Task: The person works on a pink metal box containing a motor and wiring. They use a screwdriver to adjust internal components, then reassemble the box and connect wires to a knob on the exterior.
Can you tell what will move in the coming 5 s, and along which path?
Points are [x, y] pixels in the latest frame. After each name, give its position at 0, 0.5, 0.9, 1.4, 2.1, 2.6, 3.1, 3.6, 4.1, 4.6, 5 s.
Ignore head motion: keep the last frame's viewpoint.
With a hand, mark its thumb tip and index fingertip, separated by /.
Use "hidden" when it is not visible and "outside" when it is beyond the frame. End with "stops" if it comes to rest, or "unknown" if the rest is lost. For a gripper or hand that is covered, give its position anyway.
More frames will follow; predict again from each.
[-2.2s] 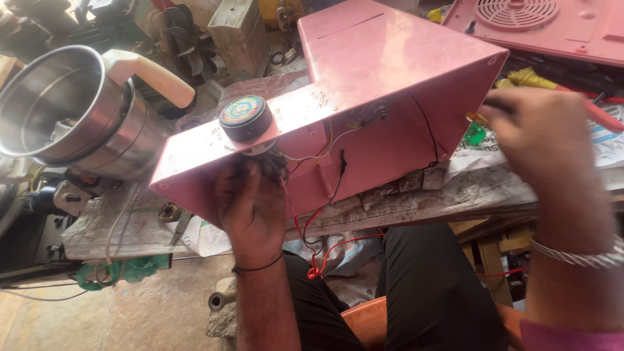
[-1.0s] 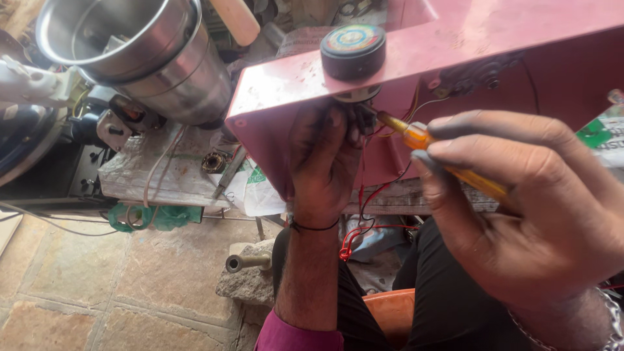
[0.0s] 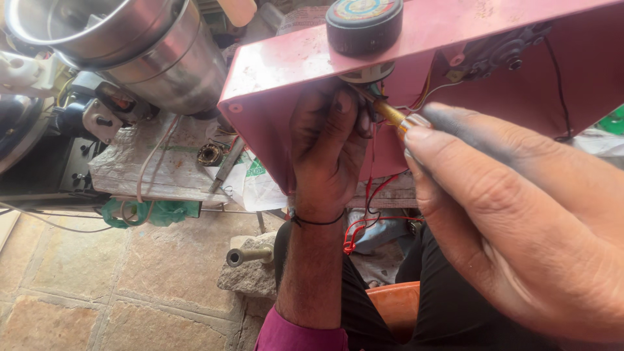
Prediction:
pink box housing with motor and knob: [453, 73] [451, 55] [460, 73] [471, 62] [442, 72] [437, 74] [438, 74] [435, 76] [435, 72] [431, 86] [432, 90]
yellow-orange screwdriver: [414, 129] [423, 136] [428, 142] [526, 115] hidden hidden hidden outside [542, 9] [455, 0] outside
left hand: [340, 103]/[353, 102] [345, 105]/[360, 102] [351, 100]/[363, 100] [369, 106]/[383, 108] [347, 97]/[350, 93] [339, 105]/[333, 88] [342, 94]/[340, 90] [335, 88]/[339, 91] [333, 100]/[335, 82] [332, 98]/[337, 94] [335, 102]/[336, 94]
right hand: [428, 161]/[416, 114] [415, 132]/[388, 87] [451, 174]/[401, 132] [480, 121]/[476, 84] [612, 45]/[608, 12] [604, 47]/[598, 8] [593, 53]/[591, 6] [571, 60]/[561, 48] [532, 3]/outside unknown

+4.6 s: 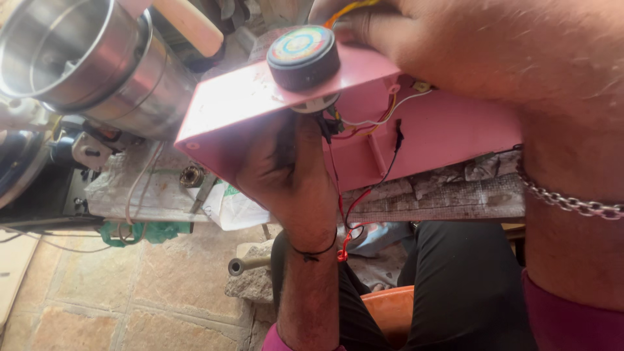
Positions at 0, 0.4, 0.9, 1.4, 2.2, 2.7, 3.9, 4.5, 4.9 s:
pink box housing with motor and knob: [400, 98] [399, 100] [397, 98] [395, 97] hidden hidden outside outside [405, 14]
yellow-orange screwdriver: [410, 16] [345, 16] [339, 15] [342, 12] outside outside hidden hidden hidden
red wire with green-sleeved connector: [359, 132] [358, 133] [362, 134] [358, 136] [377, 140] [404, 145] [332, 23] stops
left hand: [306, 115]/[310, 110] [310, 118]/[310, 110] [315, 139]/[310, 118] [306, 143]/[302, 132] [329, 124]/[320, 108] [326, 203]/[318, 177] [262, 126]/[247, 141] [254, 135]/[233, 163] [234, 153]/[227, 188]

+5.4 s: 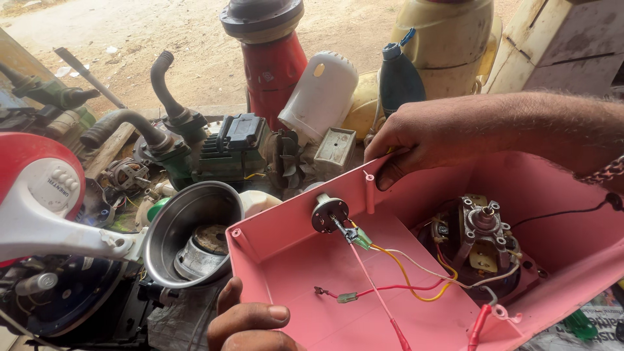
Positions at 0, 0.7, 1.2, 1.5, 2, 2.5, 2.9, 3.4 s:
pink box housing with motor and knob: [434, 253] [457, 252] [469, 264] [470, 259] [470, 259] [470, 259] [468, 247] [438, 228]
yellow-orange screwdriver: [392, 150] [401, 129] [407, 112] [610, 50] hidden hidden hidden hidden
red wire with green-sleeved connector: [385, 288] [385, 288] [383, 277] [383, 277] [385, 275] [342, 271] [362, 271] [403, 262]
left hand: [302, 327]/outside [350, 340]/[336, 281] [314, 267]/[318, 258] [320, 262]/[330, 245] [315, 260]/[333, 247] [324, 260]/[315, 220] [290, 334]/[282, 270] [382, 306]/[366, 291]
right hand: [382, 191]/[381, 176] [384, 173]/[370, 161] [420, 138]/[401, 115] [571, 125]/[553, 104] [532, 255]/[523, 228] [361, 262]/[352, 249] [357, 280]/[358, 259] [452, 295]/[434, 265]

